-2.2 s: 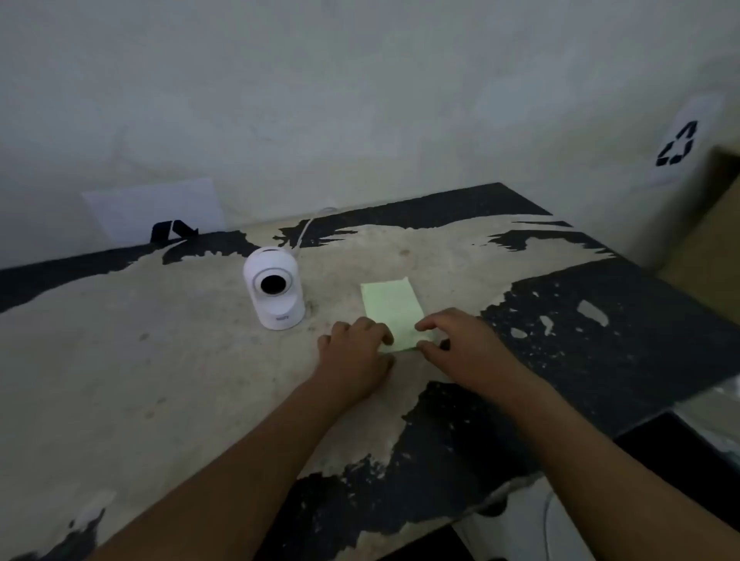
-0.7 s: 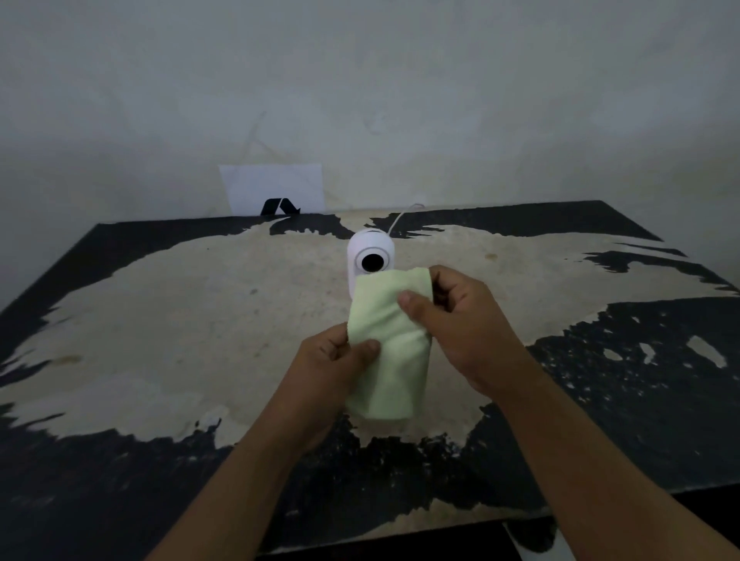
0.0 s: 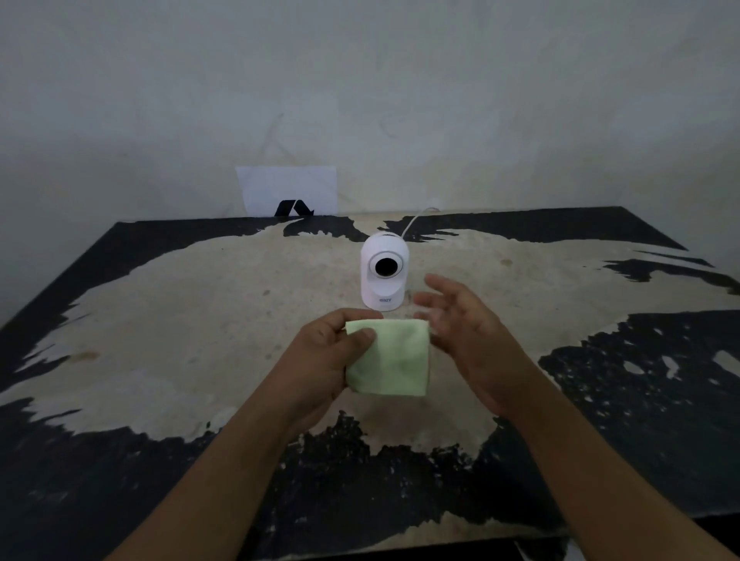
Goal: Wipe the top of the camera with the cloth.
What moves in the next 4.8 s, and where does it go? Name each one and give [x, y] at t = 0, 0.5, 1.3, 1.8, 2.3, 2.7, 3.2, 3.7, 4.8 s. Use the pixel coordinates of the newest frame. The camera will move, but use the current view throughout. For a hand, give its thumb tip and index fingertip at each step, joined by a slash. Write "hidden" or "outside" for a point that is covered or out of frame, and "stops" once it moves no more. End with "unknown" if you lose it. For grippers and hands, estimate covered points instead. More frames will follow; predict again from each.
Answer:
light green cloth: [388, 357] [440, 282] [422, 272] [411, 266] [406, 289] [402, 307] [322, 281] [354, 268] [364, 257]
left hand: [369, 333]/[384, 325] [386, 295]/[355, 267] [394, 298]/[361, 260] [393, 296]/[360, 259] [393, 295]/[361, 261] [365, 284]/[355, 265] [324, 269]/[321, 272] [362, 261]/[369, 257] [377, 261]/[371, 245]
right hand: [419, 320]/[416, 287] [445, 269]/[446, 272] [407, 240]/[400, 249] [392, 252]/[400, 244] [392, 288]/[392, 286] [410, 305]/[397, 294] [406, 247]/[407, 232] [396, 248]/[400, 237] [395, 247]/[401, 239]

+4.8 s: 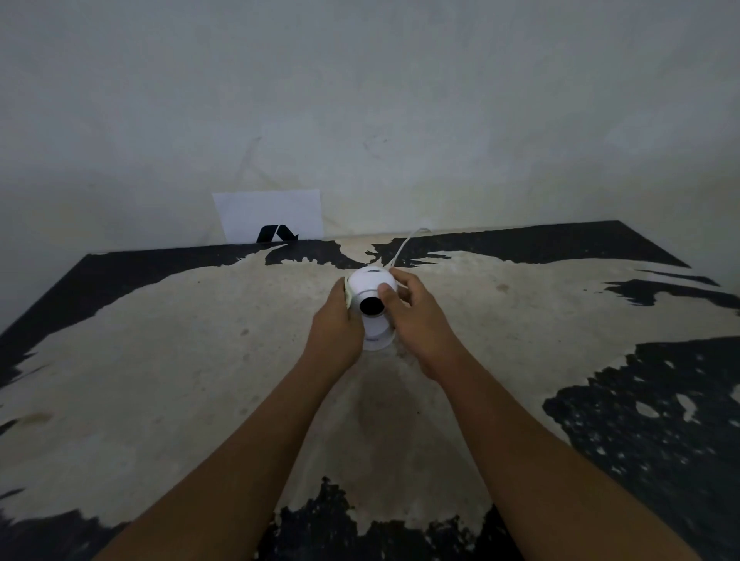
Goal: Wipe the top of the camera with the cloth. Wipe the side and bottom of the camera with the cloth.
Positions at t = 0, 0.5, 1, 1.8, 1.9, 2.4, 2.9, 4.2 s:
light green cloth: [348, 294] [353, 332] [373, 305] [349, 288] [350, 283] [348, 285] [373, 278] [368, 346]
left hand: [362, 299]/[355, 280] [360, 342]/[364, 325] [352, 284]/[367, 271] [381, 329]/[351, 292] [387, 333]/[350, 293] [369, 326]/[347, 303] [378, 329]/[347, 296] [359, 345]/[356, 348]
right hand: [381, 284]/[388, 272] [382, 286]/[387, 271] [374, 306]/[375, 298] [332, 303]/[341, 271] [330, 285]/[345, 276] [322, 303]/[341, 276] [346, 290]/[370, 264] [396, 313]/[389, 320]

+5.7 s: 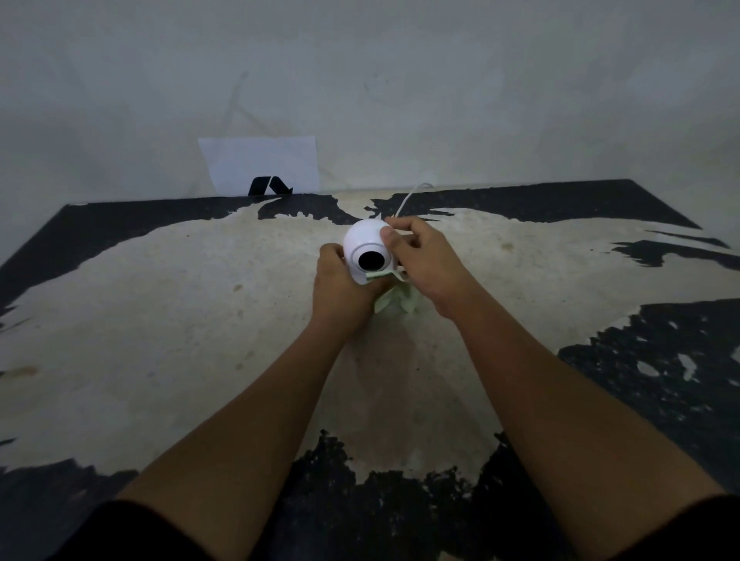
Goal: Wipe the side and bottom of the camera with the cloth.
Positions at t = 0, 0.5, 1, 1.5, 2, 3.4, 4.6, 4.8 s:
light green cloth: [393, 294] [361, 287] [387, 288] [375, 304] [372, 316] [364, 298] [353, 313] [390, 305]
left hand: [396, 273]/[352, 252] [353, 268]/[347, 259] [398, 268]/[350, 255] [362, 297]/[344, 303] [361, 293]/[359, 293] [360, 227]/[371, 219] stops
right hand: [385, 228]/[384, 224] [383, 229]/[383, 226] [385, 228]/[384, 224] [386, 233]/[384, 227] [381, 310]/[388, 306] [361, 284]/[387, 262] [360, 304]/[393, 266] [392, 285]/[400, 274]

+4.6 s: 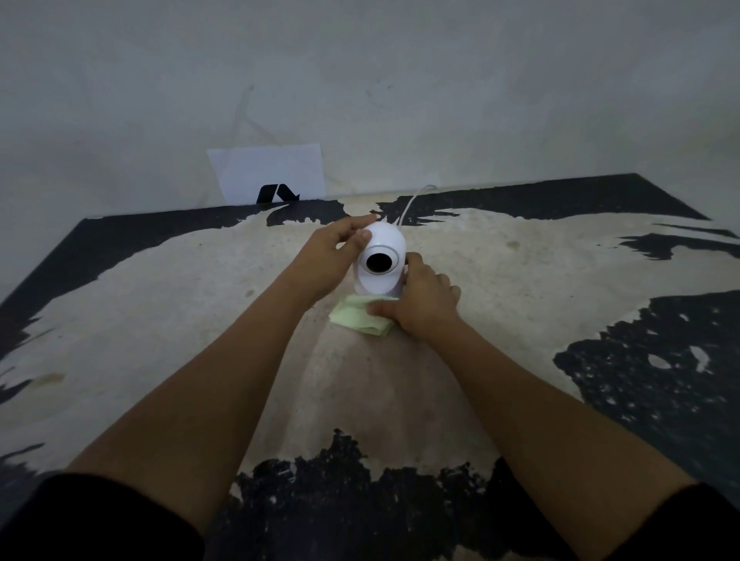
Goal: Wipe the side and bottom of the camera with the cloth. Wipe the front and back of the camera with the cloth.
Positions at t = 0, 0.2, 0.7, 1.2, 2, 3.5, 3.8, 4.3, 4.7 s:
light green cloth: [363, 315] [399, 305] [398, 291] [305, 235] [375, 286] [387, 278] [386, 277] [366, 275] [400, 282]
left hand: [367, 232]/[376, 220] [367, 232]/[376, 218] [388, 272]/[376, 238] [296, 232]/[294, 241] [352, 265]/[355, 264] [391, 267]/[367, 231] [391, 264]/[366, 231] [361, 258]/[359, 226] [398, 262]/[367, 231]
right hand: [369, 306]/[400, 267] [400, 285]/[408, 275] [390, 273]/[388, 278] [389, 222]/[388, 209] [386, 232]/[383, 218] [393, 229]/[384, 220] stops

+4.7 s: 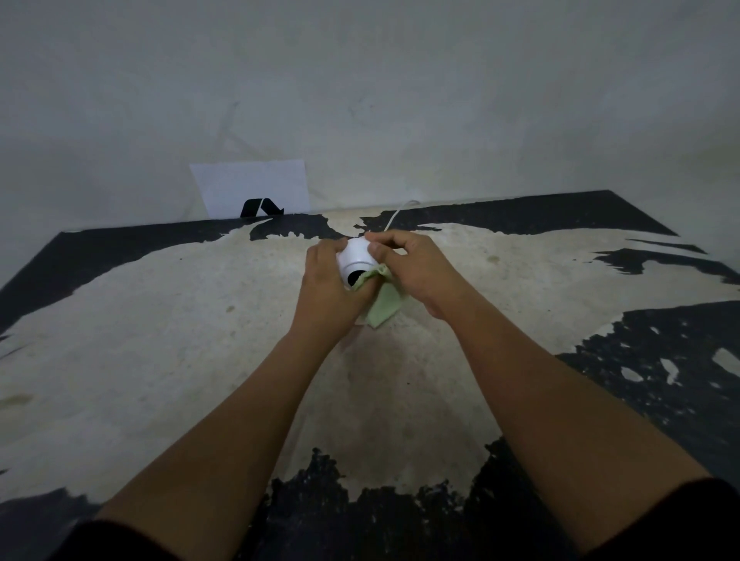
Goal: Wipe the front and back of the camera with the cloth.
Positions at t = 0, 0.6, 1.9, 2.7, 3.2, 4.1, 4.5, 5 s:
light green cloth: [380, 297] [375, 246] [355, 235] [379, 242] [334, 226] [352, 237] [333, 310] [330, 320]
left hand: [378, 277]/[348, 247] [356, 230]/[363, 232] [346, 244]/[334, 226] [357, 234]/[354, 209] [334, 227]/[327, 231] [340, 201]/[370, 246] [325, 269]/[340, 303] [297, 292]/[323, 292]
right hand: [373, 245]/[364, 236] [367, 243]/[371, 233] [372, 202]/[345, 234] [378, 232]/[362, 226] [365, 241]/[366, 239] [366, 241]/[374, 247] [368, 242]/[375, 245] [406, 245]/[393, 254]

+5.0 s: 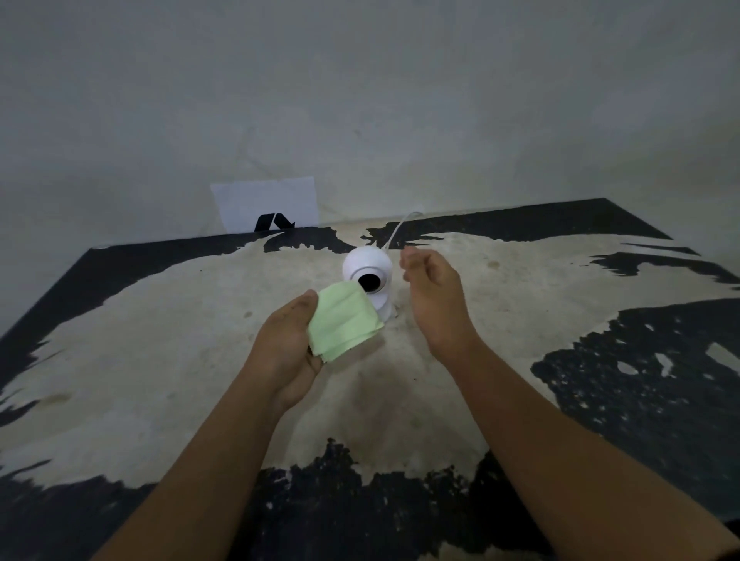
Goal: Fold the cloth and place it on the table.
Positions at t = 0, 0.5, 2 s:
light green cloth: [342, 320] [425, 340] [497, 387]
left hand: [312, 295]/[335, 295] [408, 347]/[408, 331] [422, 370]/[424, 381]
right hand: [410, 250]/[399, 259] [424, 333]/[420, 344] [462, 324]/[453, 333]

